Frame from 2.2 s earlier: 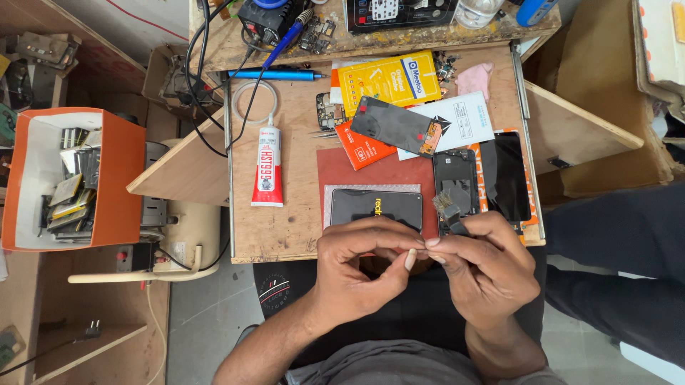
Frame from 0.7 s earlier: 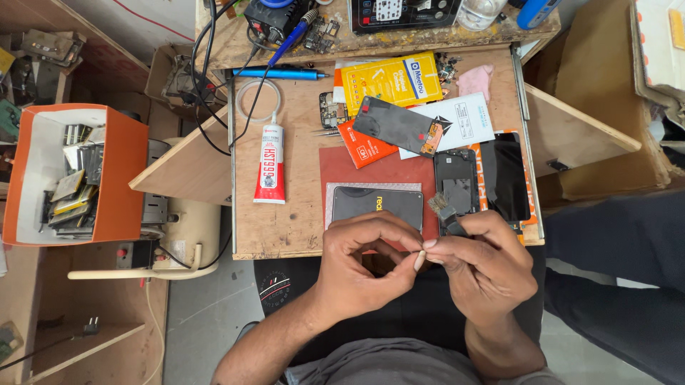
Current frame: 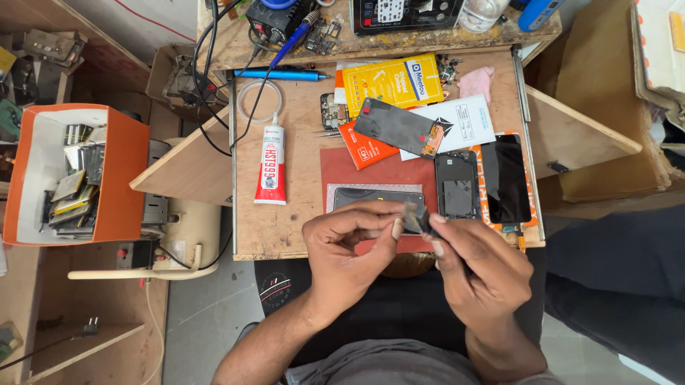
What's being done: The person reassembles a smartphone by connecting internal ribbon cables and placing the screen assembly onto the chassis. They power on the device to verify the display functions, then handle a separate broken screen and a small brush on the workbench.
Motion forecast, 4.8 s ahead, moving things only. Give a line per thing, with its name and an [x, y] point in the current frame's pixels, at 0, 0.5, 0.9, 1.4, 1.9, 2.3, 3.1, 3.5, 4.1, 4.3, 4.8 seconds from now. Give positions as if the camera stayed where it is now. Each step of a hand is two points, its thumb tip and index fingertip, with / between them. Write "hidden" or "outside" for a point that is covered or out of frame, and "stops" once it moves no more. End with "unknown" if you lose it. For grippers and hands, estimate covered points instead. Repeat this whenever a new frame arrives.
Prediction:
small black-handled brush: [426, 224] [416, 224] [423, 216] [420, 212] [418, 211] [430, 215] [424, 212] [417, 216] [421, 213] [418, 216] [415, 219]
right hand: [438, 235]/[442, 217] [428, 236]/[430, 220] [428, 229]/[431, 215] [427, 225]/[432, 211] [424, 228]/[430, 212] [431, 227]/[438, 210] [428, 227]/[432, 211] stops

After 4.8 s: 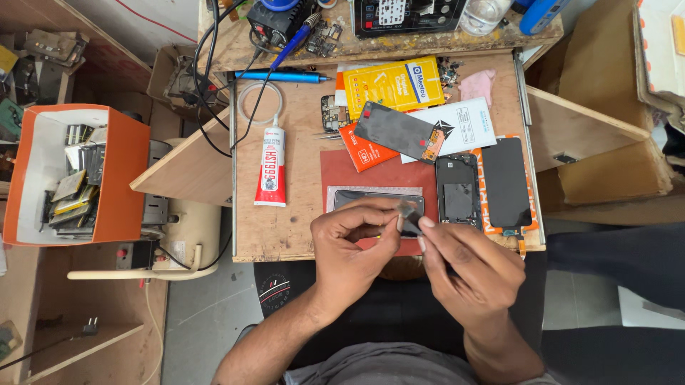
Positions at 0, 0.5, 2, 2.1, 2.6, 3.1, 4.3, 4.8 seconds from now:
small black-handled brush: [416, 219] [420, 221] [424, 218] [423, 224] [430, 223] [427, 220] [423, 227] [430, 225]

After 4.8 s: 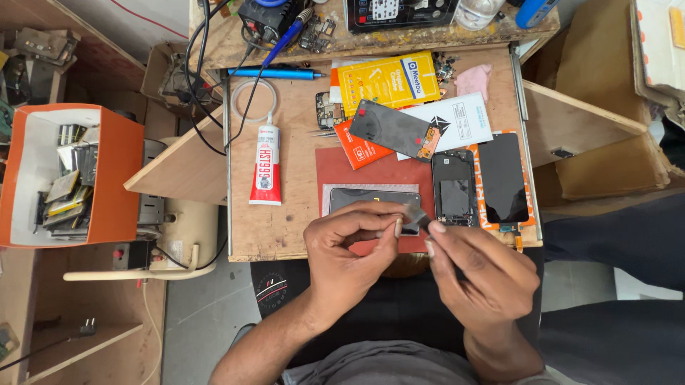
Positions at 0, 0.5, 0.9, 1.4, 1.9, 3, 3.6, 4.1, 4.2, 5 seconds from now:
small black-handled brush: [426, 224] [425, 220] [415, 228] [426, 224] [425, 221] [441, 218] [459, 212] [461, 208] [472, 207] [422, 230]
tiny thin phone component: hidden hidden hidden hidden hidden [403, 222] [418, 232] [415, 230] [412, 232] hidden
left hand: [396, 228]/[397, 223] [395, 228]/[397, 223] [396, 229]/[396, 222] [397, 230]/[398, 224] [397, 229]/[398, 224] [396, 231]/[399, 228] [407, 237]/[416, 228] [405, 237]/[410, 232] [402, 237]/[406, 233] [395, 228]/[394, 227]
right hand: [433, 233]/[439, 219] [429, 230]/[436, 218] [428, 236]/[434, 222] [431, 234]/[437, 220] [431, 233]/[438, 221] [440, 233]/[445, 221] [424, 232]/[433, 220] [435, 230]/[445, 218] [465, 228]/[476, 217] [429, 250]/[436, 231]

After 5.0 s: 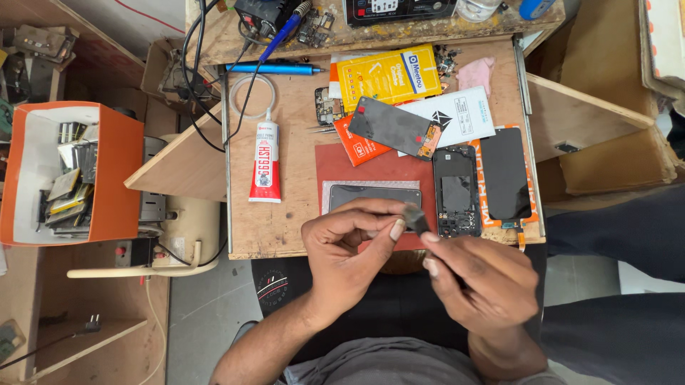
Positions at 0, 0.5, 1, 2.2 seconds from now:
small black-handled brush: [423, 228] [429, 225] [431, 225] [425, 141]
left hand: [395, 226]/[394, 224] [395, 227]/[395, 221] [396, 228]/[399, 220] [257, 190]/[258, 189]
right hand: [430, 248]/[437, 229] [432, 245]/[437, 227] [435, 245]/[440, 228] [436, 166]/[421, 149]

